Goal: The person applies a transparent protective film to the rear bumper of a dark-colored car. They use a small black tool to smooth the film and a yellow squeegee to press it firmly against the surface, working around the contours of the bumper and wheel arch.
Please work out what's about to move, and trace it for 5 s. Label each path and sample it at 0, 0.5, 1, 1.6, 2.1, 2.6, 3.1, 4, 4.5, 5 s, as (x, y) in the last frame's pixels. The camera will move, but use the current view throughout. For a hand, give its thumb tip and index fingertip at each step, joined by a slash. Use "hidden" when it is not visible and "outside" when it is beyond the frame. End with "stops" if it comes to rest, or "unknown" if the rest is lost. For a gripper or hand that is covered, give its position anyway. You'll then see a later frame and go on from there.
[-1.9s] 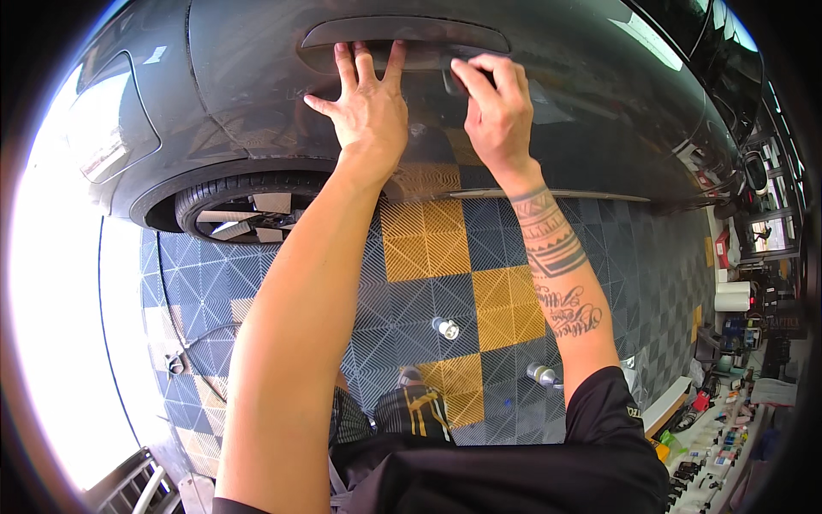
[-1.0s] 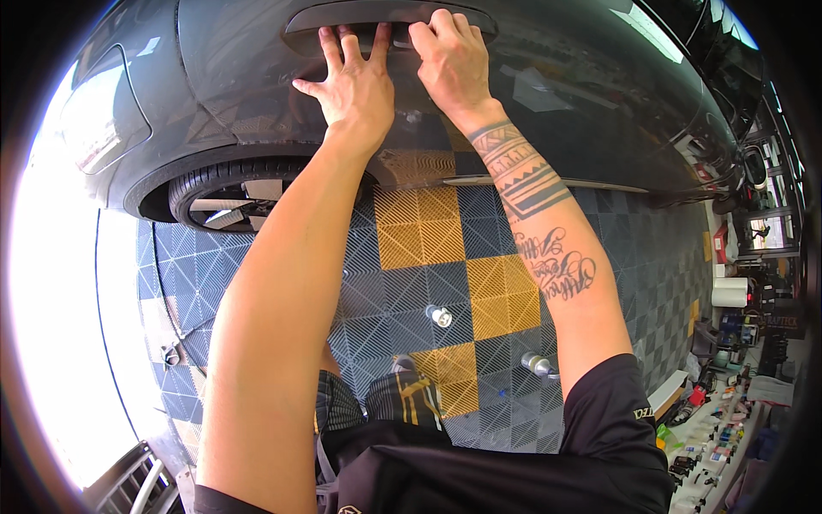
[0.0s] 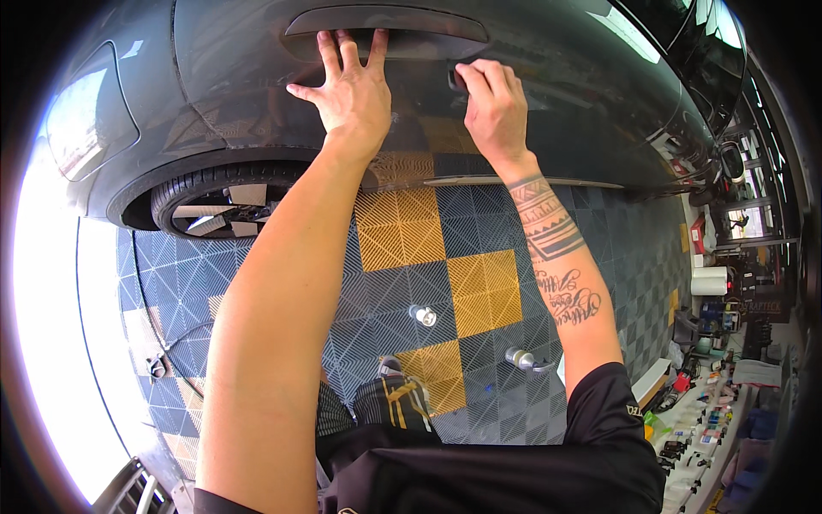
small black squeegee: (460, 80) (442, 59) (397, 44) (417, 49) (436, 65) hidden hidden (401, 71) (382, 62) (365, 42)
left hand: (366, 83)/(377, 31) (365, 84)/(376, 32) (372, 83)/(378, 30) (370, 78)/(371, 31) (369, 74)/(369, 31) (360, 78)/(374, 29) (341, 89)/(371, 28) (358, 81)/(367, 31) (337, 84)/(349, 42) (336, 83)/(347, 50)
right hand: (469, 80)/(460, 67) (452, 66)/(437, 53) (414, 50)/(404, 38) (437, 56)/(421, 41) (447, 74)/(442, 62) (464, 79)/(413, 31) (506, 84)/(451, 42) (413, 72)/(402, 59) (400, 63)/(380, 47) (387, 48)/(369, 33)

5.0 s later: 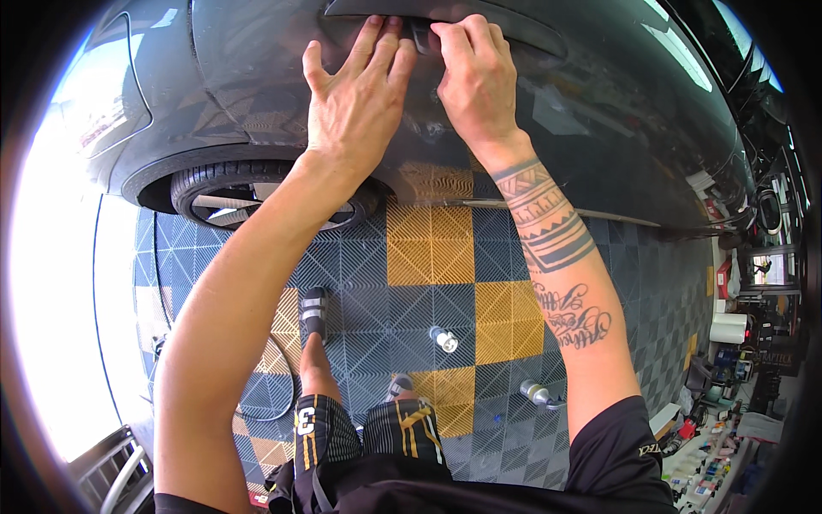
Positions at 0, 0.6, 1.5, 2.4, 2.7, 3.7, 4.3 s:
small black squeegee: (426, 37) (463, 115) (414, 119) (291, 193) (345, 64) (330, 61) (317, 46)
left hand: (386, 82)/(403, 45) (379, 97)/(379, 88) (348, 94)/(353, 85) (294, 188)/(292, 167) (329, 84)/(347, 53) (294, 83)/(330, 39) (286, 60)/(322, 21)
right hand: (452, 49)/(433, 27) (486, 116)/(470, 105) (436, 125)/(420, 118) (388, 154)/(430, 127) (388, 153)/(419, 119) (350, 153)/(363, 118) (357, 155)/(358, 116)

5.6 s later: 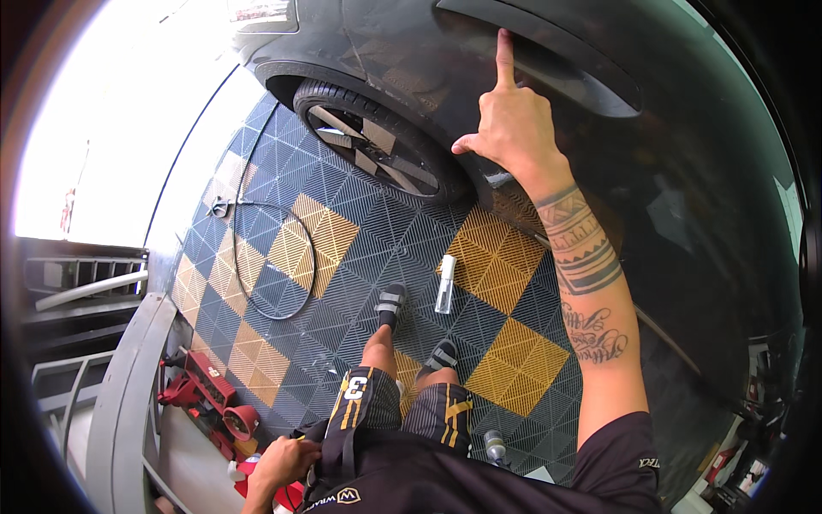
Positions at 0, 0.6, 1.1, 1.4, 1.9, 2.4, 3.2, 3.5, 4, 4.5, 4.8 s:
slim silver utility knife: hidden hidden (145, 166) (334, 188) (423, 49) (428, 37) (466, 15) (470, 15) stops
left hand: (321, 470)/(322, 459) (360, 502)/(350, 486) (166, 165)/(179, 148) (308, 211)/(328, 210) (393, 64)/(411, 64) (402, 45)/(417, 50) (416, 9)/(440, 7) (426, 8)/(447, 8) (434, 11)/(457, 9) (437, 11)/(462, 10) (425, 12)/(449, 8)
right hand: (464, 146)/(499, 121) (477, 153)/(511, 135) (477, 152)/(514, 136) (469, 144)/(504, 129) (468, 138)/(500, 126) (468, 141)/(504, 131) (460, 140)/(505, 128) (458, 137)/(505, 122) (477, 115)/(530, 107) stops

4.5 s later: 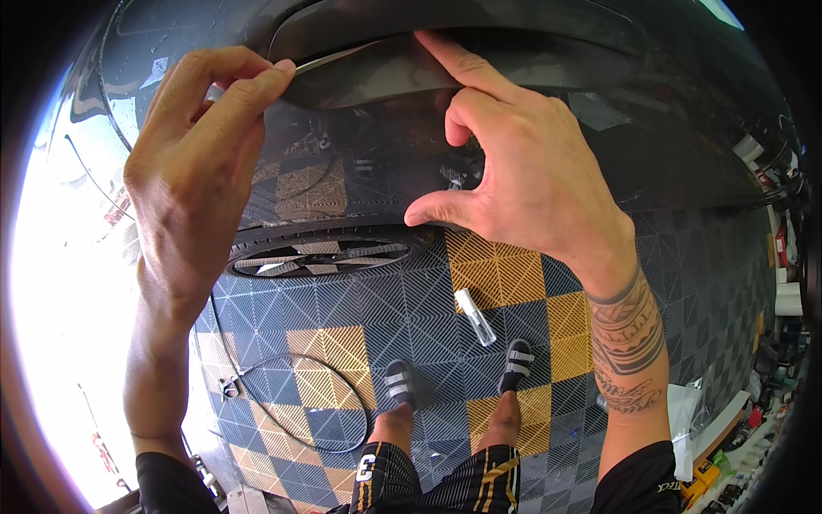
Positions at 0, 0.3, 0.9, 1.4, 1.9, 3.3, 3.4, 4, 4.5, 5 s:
slim silver utility knife: (324, 60) (316, 67) (253, 124) (287, 95) (296, 77) (289, 75) (287, 77) (266, 87) (253, 94) (239, 103)
left hand: (257, 101)/(289, 72) (242, 119)/(269, 86) (196, 192)/(200, 193) (221, 138)/(253, 95) (238, 110)/(267, 85) (226, 109)/(256, 85) (223, 112)/(253, 87) (209, 123)/(231, 105) (194, 131)/(222, 104) (180, 142)/(205, 113)

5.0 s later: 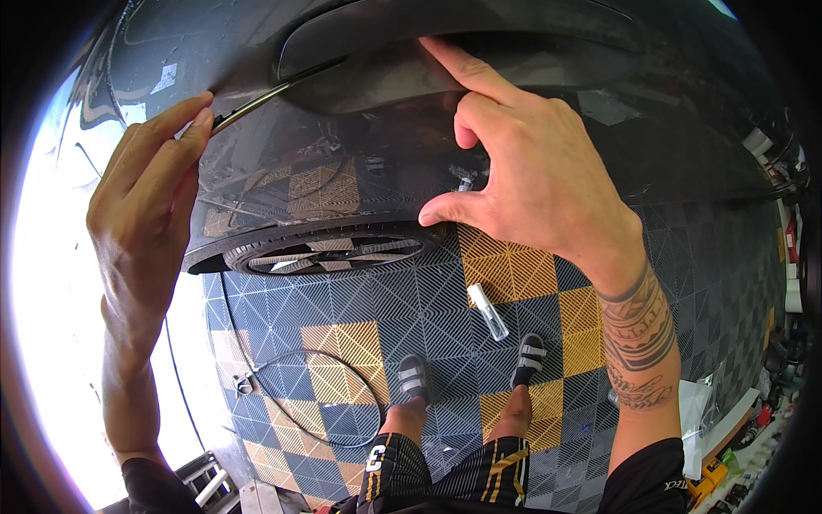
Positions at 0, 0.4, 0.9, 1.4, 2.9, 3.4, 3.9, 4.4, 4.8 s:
slim silver utility knife: (244, 111) (239, 116) (226, 122) (213, 126) (170, 201) (309, 504) outside hidden hidden
left hand: (187, 152)/(210, 123) (186, 159)/(201, 138) (172, 167)/(190, 143) (148, 170)/(181, 138) (126, 270)/(142, 233) (305, 511)/outside (332, 513)/outside outside outside
right hand: (441, 206)/(494, 155) (441, 206)/(494, 156) (440, 207)/(494, 156) (439, 209)/(494, 157) (435, 206)/(492, 155) (439, 174)/(468, 130) (384, 177)/(417, 133) (326, 256)/(327, 167) (316, 278)/(332, 217)

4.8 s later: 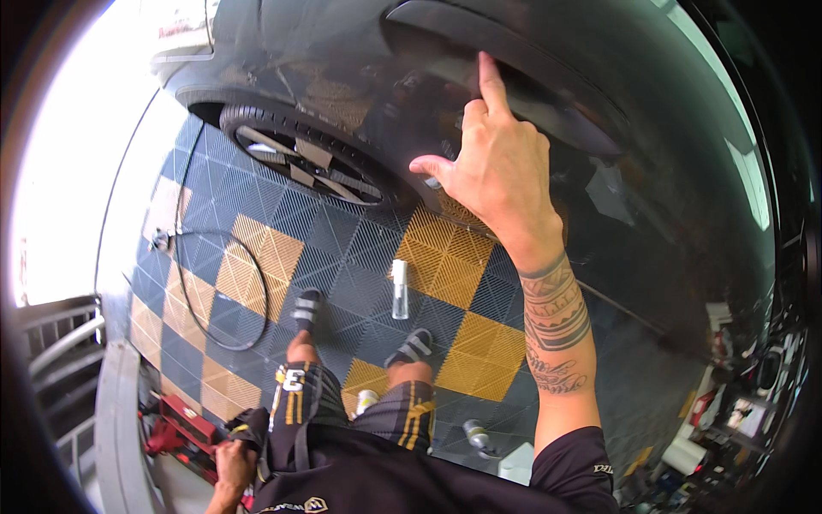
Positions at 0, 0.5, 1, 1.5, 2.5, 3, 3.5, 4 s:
small black squeegee: hidden (275, 325) (425, 72) (442, 80) (286, 64) (221, 71) (364, 24) (274, 159)
left hand: (245, 453)/(244, 453) (259, 334)/(255, 306) (413, 125)/(428, 75) (417, 98)/(431, 61) (285, 87)/(291, 56) (244, 75)/(228, 45) (388, 25)/outside (283, 142)/(272, 144)
right hand: (423, 167)/(483, 140) (415, 175)/(470, 142) (431, 191)/(479, 144) (446, 182)/(477, 134) (431, 187)/(470, 138) (437, 199)/(483, 149) (458, 208)/(503, 157) (465, 211)/(512, 160)

